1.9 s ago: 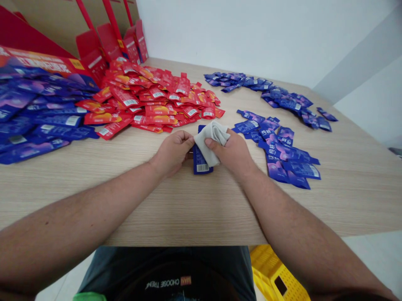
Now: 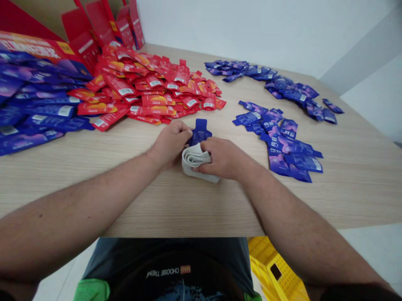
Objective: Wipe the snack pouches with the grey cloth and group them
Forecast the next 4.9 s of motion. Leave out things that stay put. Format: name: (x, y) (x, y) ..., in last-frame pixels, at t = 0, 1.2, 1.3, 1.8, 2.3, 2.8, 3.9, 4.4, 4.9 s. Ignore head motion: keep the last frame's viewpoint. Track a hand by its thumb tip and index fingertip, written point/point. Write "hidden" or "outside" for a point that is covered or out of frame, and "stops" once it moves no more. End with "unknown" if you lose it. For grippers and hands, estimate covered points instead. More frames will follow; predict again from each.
folded grey cloth: (197, 162) (212, 138) (204, 151) (232, 120) (220, 130) (215, 135) hidden hidden (206, 152)
blue snack pouch: (200, 137) (198, 155) (194, 144) (195, 145) (37, 95) (51, 159) (28, 144) stops
blue snack pouch: (277, 150) (277, 150) (277, 150) (277, 150) (277, 150) (277, 150) (277, 150) (277, 150) (275, 109)
left hand: (192, 135)/(189, 134) (196, 138)/(190, 136) (193, 136)/(188, 133) (190, 131)/(185, 131) (24, 78)/(17, 86) (64, 167)/(73, 165) (266, 158)/(259, 156) (263, 142)/(260, 138) (272, 102)/(268, 106)
right hand: (194, 164)/(200, 155) (205, 142)/(210, 135) (200, 159)/(202, 149) (225, 121)/(230, 114) (214, 130)/(220, 127) (209, 134)/(216, 130) unknown

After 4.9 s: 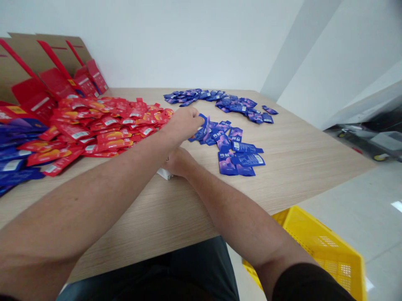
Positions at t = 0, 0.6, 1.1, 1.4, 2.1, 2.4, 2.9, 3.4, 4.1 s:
folded grey cloth: (165, 173) (180, 139) (153, 169) (153, 168) (158, 162) (159, 153) (152, 179) (155, 181) (155, 179)
blue snack pouch: (202, 128) (138, 172) (142, 180) (142, 176) (145, 177) (147, 176) (145, 160) (141, 159) (141, 164)
left hand: (201, 123)/(199, 126) (135, 152)/(130, 154) (143, 156)/(145, 161) (142, 155)/(143, 159) (145, 159)/(142, 163) (146, 163)/(142, 164) (142, 159)/(139, 160) (137, 157)/(134, 157) (139, 158)/(133, 158)
right hand: (153, 159)/(159, 151) (173, 136)/(178, 134) (142, 171)/(149, 167) (144, 170)/(152, 164) (151, 161)/(159, 157) (153, 155)/(159, 150) (149, 181)/(156, 172) (152, 183)/(157, 174) (151, 180)/(156, 170)

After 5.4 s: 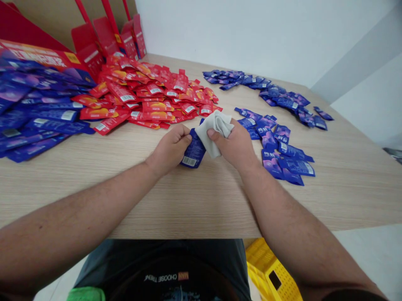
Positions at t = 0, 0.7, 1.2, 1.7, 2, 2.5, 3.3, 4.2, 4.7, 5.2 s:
folded grey cloth: (214, 131) (211, 135) (195, 150) (221, 126) (227, 128) (221, 132) (218, 137) (206, 132) (200, 130) (196, 134)
blue snack pouch: (194, 148) (194, 157) (195, 130) (194, 148) (173, 135) (11, 126) (39, 148) (60, 153) hidden hidden
left hand: (193, 140)/(191, 141) (196, 143)/(190, 143) (190, 136)/(185, 135) (192, 140)/(189, 138) (175, 127)/(169, 132) outside/(7, 127) (58, 151)/(54, 146) (257, 173)/(255, 171) unknown
right hand: (206, 134)/(210, 127) (204, 137)/(209, 130) (188, 157)/(194, 150) (216, 128)/(222, 122) (222, 127)/(228, 123) (215, 132)/(221, 130) (212, 135)/(218, 132) unknown

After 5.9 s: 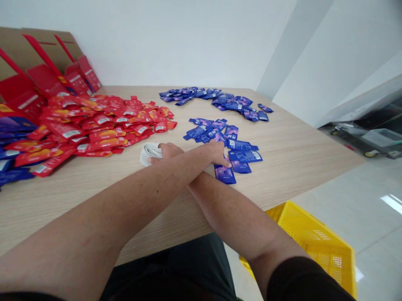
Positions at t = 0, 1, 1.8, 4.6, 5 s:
blue snack pouch: (224, 172) (223, 174) (221, 174) (145, 166) (146, 168)
left hand: (230, 167)/(221, 150) (230, 166)/(223, 157) (216, 163)/(216, 161) (143, 148)/(142, 154) (143, 153)/(138, 156)

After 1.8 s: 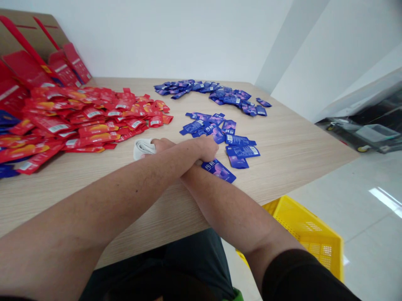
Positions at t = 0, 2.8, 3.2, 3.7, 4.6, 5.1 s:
folded grey cloth: (143, 150) hidden (151, 149) (147, 152) (156, 140) (152, 146)
blue snack pouch: (218, 170) (131, 161) (132, 163) (124, 165) (130, 169) (127, 168)
left hand: (213, 158)/(213, 156) (136, 143)/(136, 150) (136, 148)/(132, 152) (134, 148)/(129, 152) (139, 151)/(134, 156) (138, 150)/(132, 153)

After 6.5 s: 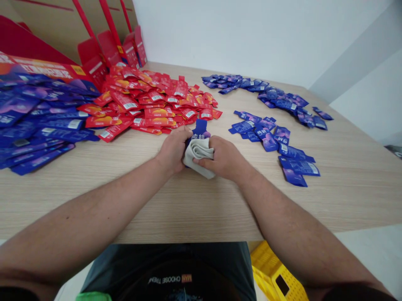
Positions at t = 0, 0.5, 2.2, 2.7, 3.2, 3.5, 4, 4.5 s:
folded grey cloth: (199, 156) (197, 159) (207, 141) (207, 146) (214, 139) (208, 141) (219, 131) (202, 149)
blue snack pouch: (197, 139) (198, 138) hidden (194, 147) (192, 146) (195, 150) (203, 151) (202, 145)
right hand: (196, 156)/(202, 149) (194, 159)/(199, 151) (200, 145)/(209, 142) (202, 150)/(211, 142) (208, 138)/(206, 131) (200, 141)/(202, 133) (211, 131)/(215, 126) (197, 152)/(206, 146)

